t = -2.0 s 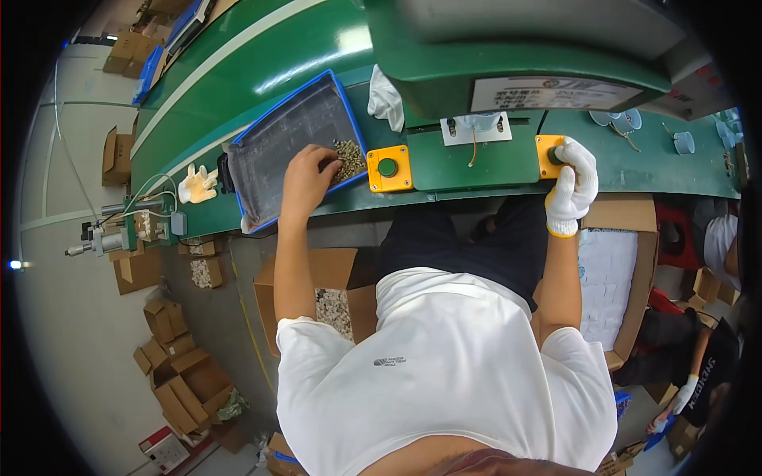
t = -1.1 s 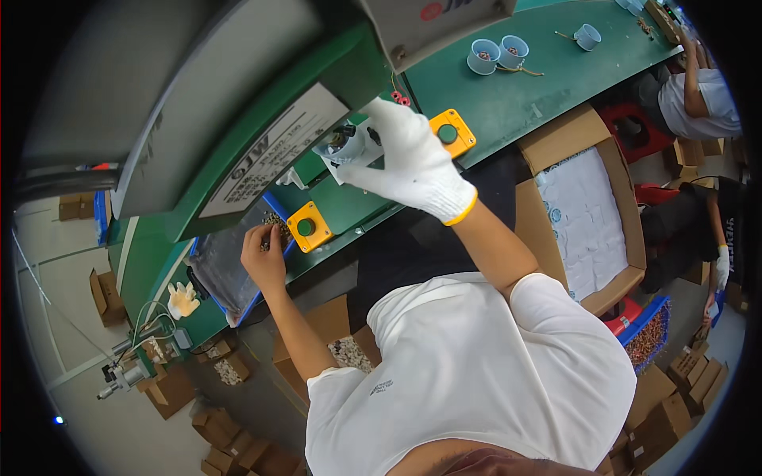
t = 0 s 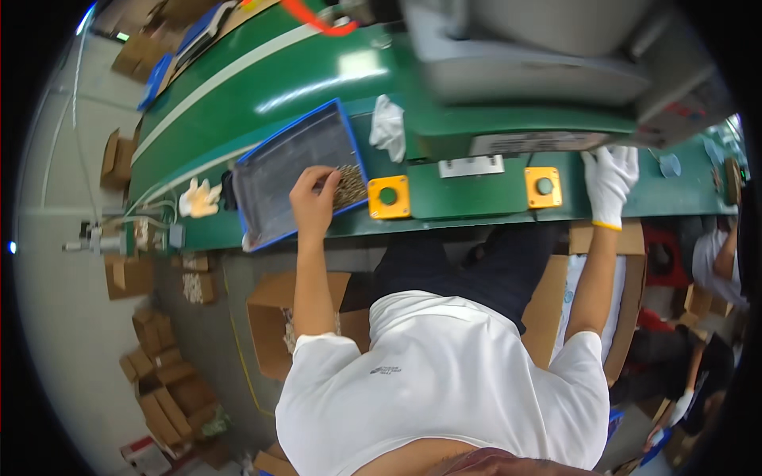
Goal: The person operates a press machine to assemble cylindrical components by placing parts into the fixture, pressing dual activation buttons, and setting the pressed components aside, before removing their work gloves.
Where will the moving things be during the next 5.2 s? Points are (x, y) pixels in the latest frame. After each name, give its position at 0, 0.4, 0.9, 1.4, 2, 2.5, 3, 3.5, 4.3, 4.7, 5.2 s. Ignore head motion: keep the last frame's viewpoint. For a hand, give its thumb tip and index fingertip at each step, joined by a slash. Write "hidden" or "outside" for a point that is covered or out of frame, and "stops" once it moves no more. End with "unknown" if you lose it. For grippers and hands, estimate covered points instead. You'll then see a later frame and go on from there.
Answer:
light blue cylindrical housing with wire: (529, 148) (494, 155) (475, 151) hidden hidden (467, 148) stops
left hand: (334, 175)/(330, 174) (327, 179)/(324, 178) (333, 177)/(330, 176) (400, 206)/(395, 203) (393, 200)/(387, 200) (392, 177)/(391, 171) (394, 174)/(392, 167) (409, 140)/(404, 133) (415, 146)/(409, 134) (376, 202)/(371, 197) (342, 174)/(341, 167)
right hand: (587, 151)/(596, 143) (472, 163)/(492, 124) (452, 151)/(475, 112) (553, 189)/(555, 176) (537, 186)/(537, 178) (553, 180)/(548, 166) (548, 180)/(544, 169) (550, 180)/(547, 168) (542, 193)/(544, 180) (531, 187)/(534, 180) (542, 183)/(545, 169)

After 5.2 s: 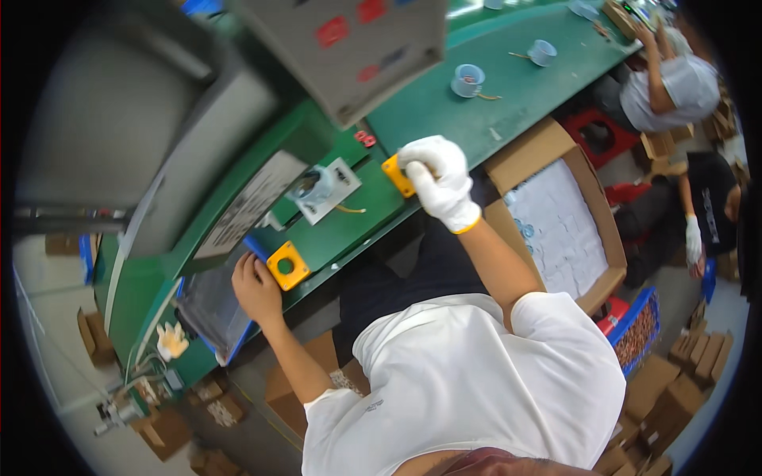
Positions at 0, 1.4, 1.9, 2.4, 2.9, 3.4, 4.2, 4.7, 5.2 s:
light blue cylindrical housing with wire: (467, 81) (467, 81) (465, 82) (305, 199) (319, 199) (312, 189) stops
left hand: (256, 261)/(253, 255) (259, 265)/(256, 260) (260, 262)/(255, 257) (262, 270)/(258, 270) (262, 272)/(257, 269) (282, 270)/(280, 266) (280, 242)/(279, 239) (285, 194)/(277, 189) (304, 182)/(297, 175)
right hand: (409, 168)/(402, 155) (390, 66)/(402, 53) (458, 83)/(473, 67) (300, 210)/(291, 168) (333, 200)/(329, 161) (398, 167)/(395, 159) (426, 156)/(406, 145) stops

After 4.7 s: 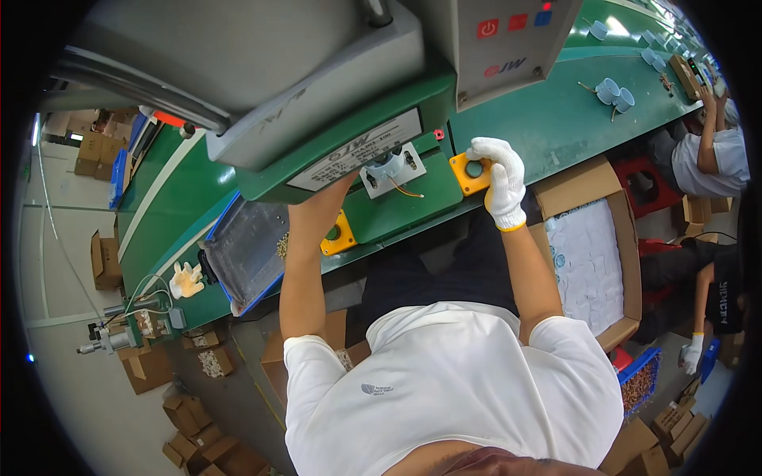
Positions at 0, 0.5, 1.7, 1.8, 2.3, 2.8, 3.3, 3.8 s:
light blue cylindrical housing with wire: (607, 90) (607, 90) (607, 90) (607, 90) (607, 90) (607, 90) (543, 105) (393, 159)
blue tray of brass parts: (250, 250) (250, 250) (260, 239) (262, 233) (257, 253) stops
left hand: (354, 160)/(347, 153) (375, 155)/(368, 146) (243, 303)/(239, 299) (240, 298)/(238, 295) (308, 224)/(309, 224) (327, 209)/(326, 207) (329, 210)/(327, 209) (325, 225)/(328, 224)
right hand: (495, 165)/(476, 149) (490, 164)/(476, 151) (497, 161)/(488, 142) (496, 161)/(488, 143) (368, 183)/(380, 131) (462, 71)/(479, 71) (599, 86)/(609, 83) (375, 178)/(385, 138)

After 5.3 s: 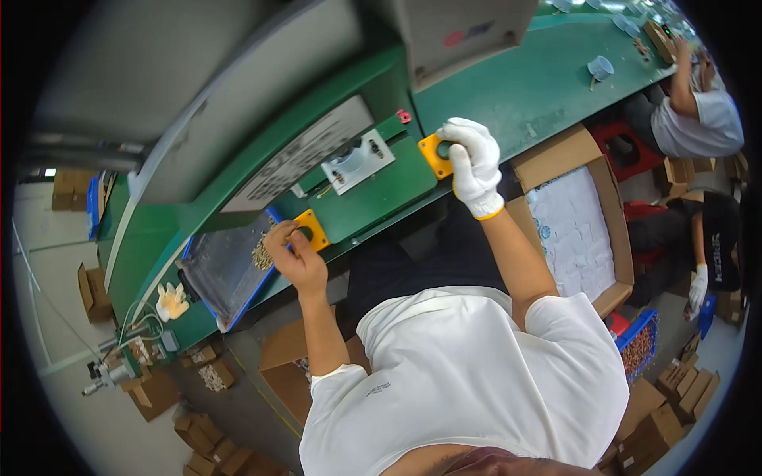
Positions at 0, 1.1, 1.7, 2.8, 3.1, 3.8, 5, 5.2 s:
light blue cylindrical housing with wire: (600, 68) (600, 68) (600, 68) (600, 68) (600, 68) (600, 68) (600, 68) (573, 75)
left hand: (295, 230)/(294, 227) (337, 148)/(325, 140) (342, 147)/(335, 133) (264, 228)/(259, 220) (264, 221)/(255, 208) (272, 221)/(264, 210) (266, 223)/(262, 213) (265, 218)/(261, 209)
right hand: (453, 144)/(447, 131) (459, 145)/(448, 131) (459, 145)/(450, 132) (442, 159)/(444, 141) (426, 160)/(430, 130) (355, 174)/(356, 107) (437, 23)/(447, 8) (578, 51)/(592, 43)

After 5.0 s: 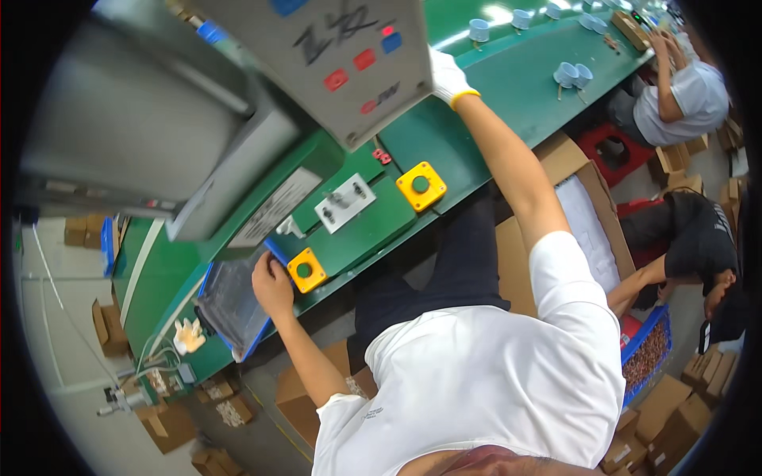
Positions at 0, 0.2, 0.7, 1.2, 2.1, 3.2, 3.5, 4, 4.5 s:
light blue cylindrical housing with wire: (566, 74) (533, 91) (360, 200) (339, 198) stops
left hand: (275, 257)/(271, 248) (274, 252)/(271, 244) (282, 261)/(279, 260) (279, 264)/(276, 261) (303, 242)/(297, 237) (324, 189)/(316, 181) (335, 187)/(327, 179) (322, 240)/(314, 233) (294, 270)/(284, 264)
right hand: (417, 63)/(426, 46) (552, 68)/(564, 57) (366, 214)/(367, 169) (338, 206)/(332, 170) (442, 167)/(434, 152) (444, 166)/(435, 153) unknown

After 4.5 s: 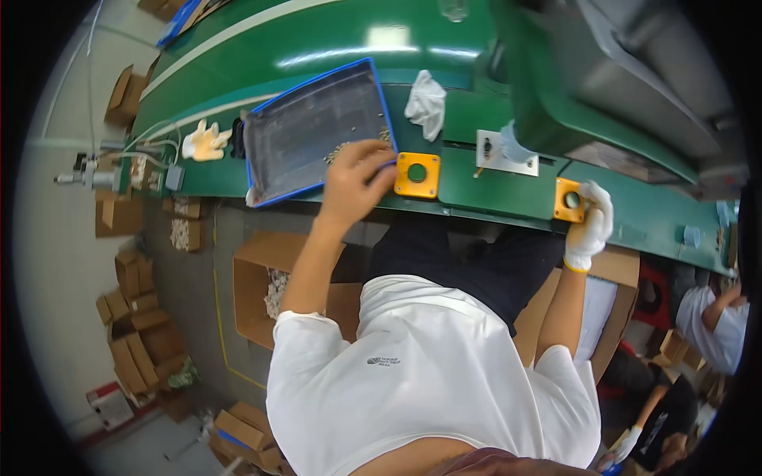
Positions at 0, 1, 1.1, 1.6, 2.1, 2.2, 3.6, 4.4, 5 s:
light blue cylindrical housing with wire: (514, 142) (514, 142) (514, 142) (547, 158) (634, 104) (634, 104) hidden hidden hidden
light blue cylindrical housing with wire: (692, 236) (692, 236) (692, 236) (692, 236) (692, 236) (685, 230) (508, 147) (486, 141) (486, 141)
left hand: (387, 164)/(382, 151) (342, 134)/(340, 133) (349, 132)/(346, 130) (348, 132)/(344, 131) (344, 131)/(340, 130) (346, 130)/(341, 131) (367, 134)/(366, 132) (415, 142)/(416, 141) (446, 160)/(445, 154)
right hand: (597, 205)/(591, 184) (565, 184)/(587, 162) (529, 172)/(570, 138) (532, 150)/(562, 119) (647, 120)/(654, 118) (688, 195)/(700, 200) (511, 157)/(532, 141) (595, 192)/(585, 174) (577, 194)/(581, 177)

